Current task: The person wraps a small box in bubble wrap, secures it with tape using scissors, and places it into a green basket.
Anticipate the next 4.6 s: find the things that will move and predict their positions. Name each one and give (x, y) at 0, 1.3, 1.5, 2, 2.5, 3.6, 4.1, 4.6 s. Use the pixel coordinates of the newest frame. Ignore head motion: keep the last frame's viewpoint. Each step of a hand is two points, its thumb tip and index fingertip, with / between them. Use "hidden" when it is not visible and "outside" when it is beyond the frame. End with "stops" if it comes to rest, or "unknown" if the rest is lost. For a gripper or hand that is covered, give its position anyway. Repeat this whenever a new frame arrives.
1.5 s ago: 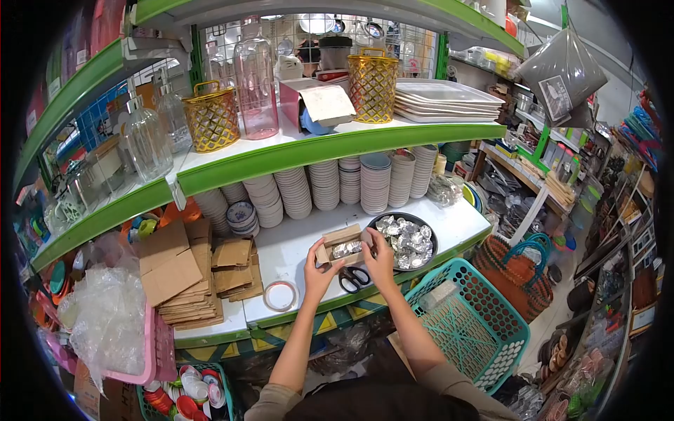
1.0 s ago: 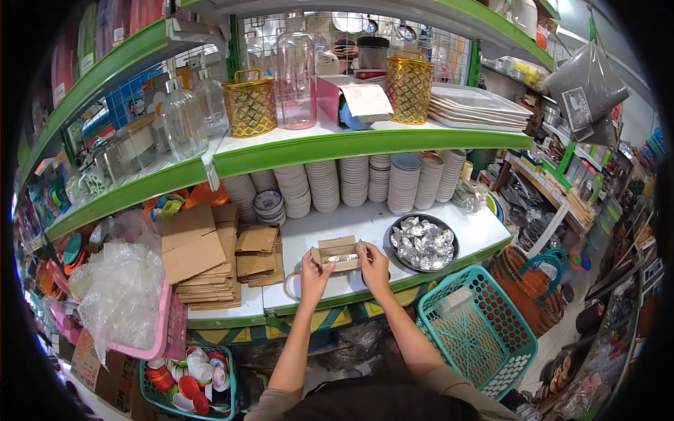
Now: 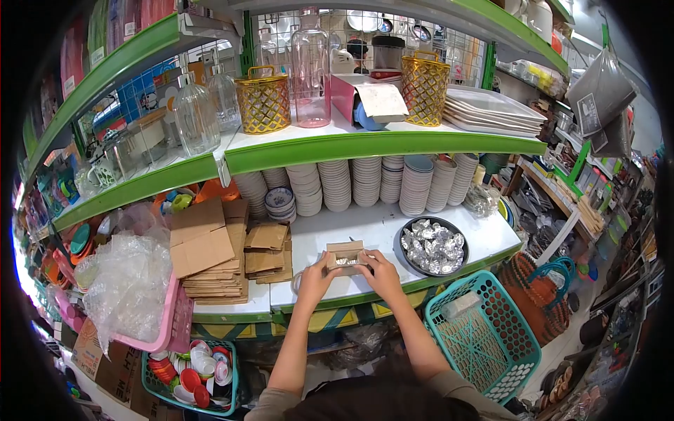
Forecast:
roll of clear tape: (301, 283) (301, 283) (301, 283) (307, 282) (316, 269) (316, 279) (315, 287) (314, 298)
left hand: (343, 273)/(328, 251) (339, 267)/(339, 254) (338, 271)/(335, 255) (322, 298)/(316, 292) (327, 278)/(321, 270) (329, 293)/(311, 258) (330, 302)/(309, 266) (331, 310)/(305, 275)
right hand: (355, 269)/(362, 257) (352, 266)/(352, 252) (351, 269)/(353, 252) (351, 270)/(353, 255) (343, 268)/(342, 259) (331, 281)/(329, 265) (332, 289)/(334, 273) (332, 301)/(333, 283)

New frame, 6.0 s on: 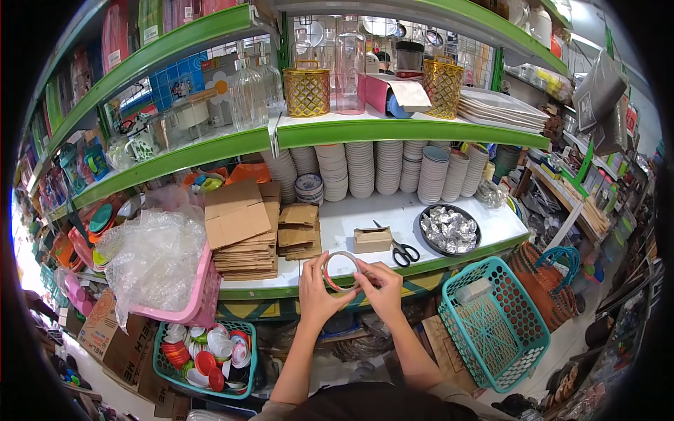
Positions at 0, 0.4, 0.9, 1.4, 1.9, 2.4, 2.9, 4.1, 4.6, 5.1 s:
roll of clear tape: (341, 272) (343, 272) (342, 270) (338, 273) (337, 275) (337, 274) (335, 269) (363, 249) (371, 249) (378, 246)
left hand: (356, 288)/(327, 256) (355, 291)/(329, 255) (356, 288)/(330, 254) (354, 289)/(325, 256) (351, 289)/(322, 260) (350, 290)/(321, 259) (351, 286)/(316, 253) (373, 267)/(347, 235) (381, 264)/(358, 234) (389, 263)/(365, 232)
right hand: (356, 275)/(358, 260) (357, 276)/(359, 261) (357, 274)/(359, 259) (352, 277)/(354, 262) (351, 278)/(353, 262) (351, 277)/(354, 262) (347, 271)/(348, 254) (374, 251)/(374, 236) (381, 251)/(382, 235) (387, 248)/(390, 234)

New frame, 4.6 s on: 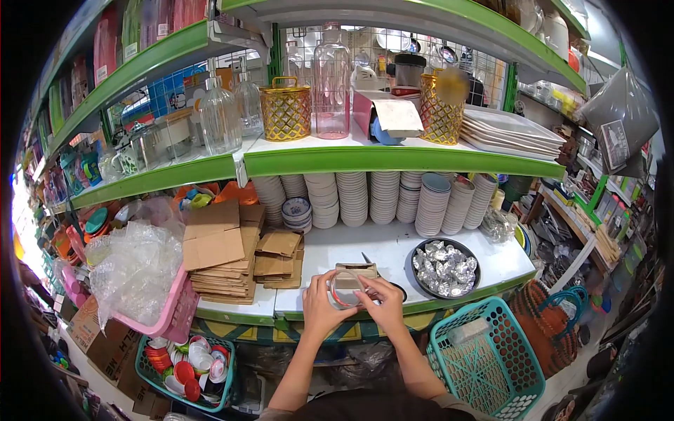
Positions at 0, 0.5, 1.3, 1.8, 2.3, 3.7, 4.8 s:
roll of clear tape: (347, 289) (354, 287) (356, 292) (357, 294) (358, 296) (358, 311) (360, 308)
left hand: (358, 306)/(334, 272) (367, 306)/(342, 271) (363, 308)/(346, 274) (366, 312)/(349, 278) (367, 312)/(347, 278) (368, 334)/(352, 289) (375, 321)/(356, 294)
right hand: (357, 293)/(360, 276) (364, 291)/(369, 276) (369, 291)/(374, 287) (370, 289)/(376, 287) (367, 293)/(374, 286) (373, 303)/(375, 302) (369, 282)/(374, 281)

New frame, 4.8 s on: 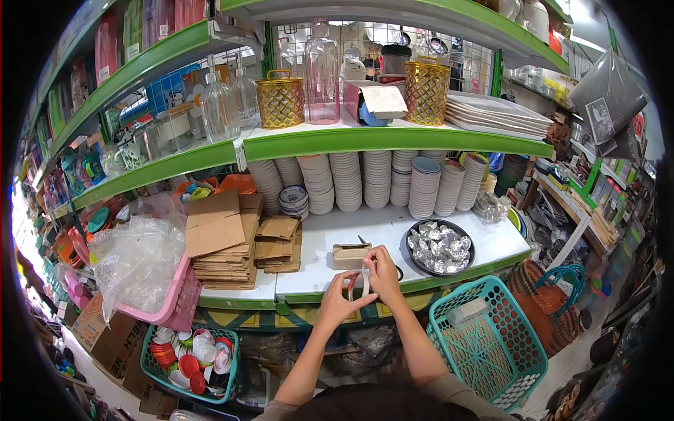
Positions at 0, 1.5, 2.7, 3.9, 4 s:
roll of clear tape: (358, 285) (347, 273) (341, 273) stops
left hand: (372, 297)/(353, 272) (360, 264)/(342, 259) (351, 267)/(337, 266) (343, 267)/(334, 266) (344, 267)/(333, 267)
right hand: (365, 260)/(370, 258) (344, 240)/(346, 238) stops

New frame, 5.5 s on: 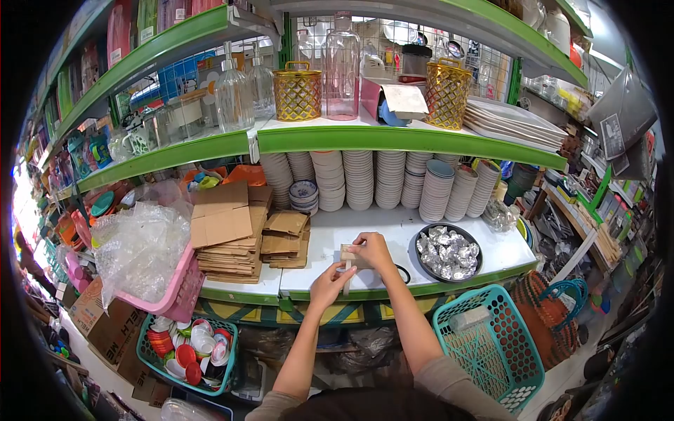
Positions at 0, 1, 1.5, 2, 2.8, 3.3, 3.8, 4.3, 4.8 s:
black-handled scissors: (399, 273) (399, 273) (399, 273) (385, 264) (395, 252) (391, 264) (385, 263) (396, 260) (392, 258)
right hand: (347, 250)/(355, 245) (347, 257)/(355, 247) (344, 259)/(353, 246) (389, 251)/(391, 244) (408, 266)/(404, 249) (415, 273)/(406, 261) (406, 271)/(396, 259) (407, 269)/(399, 257) (390, 270)/(397, 263)

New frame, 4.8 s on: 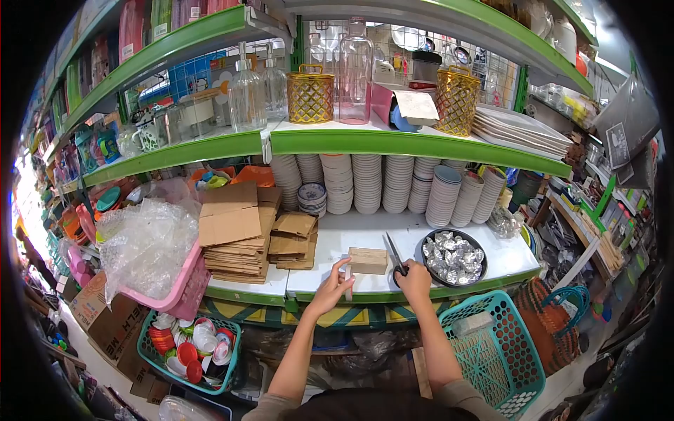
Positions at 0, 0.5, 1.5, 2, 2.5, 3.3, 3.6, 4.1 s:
roll of clear tape: (347, 282) (338, 276) (333, 273) stops
left hand: (353, 280)/(347, 260) (353, 281)/(333, 258) (344, 279)/(329, 259) (329, 281)/(318, 265) (245, 285)/(232, 269) (143, 263)/(124, 240) (160, 256)/(157, 242) (160, 260)/(159, 250)
right hand: (397, 274)/(404, 267) (395, 274)/(402, 270) (400, 273)/(401, 269) (348, 266)/(346, 259) (242, 264)/(237, 251) (155, 250)/(155, 245) (160, 239)/(161, 237) (163, 215)/(166, 214)

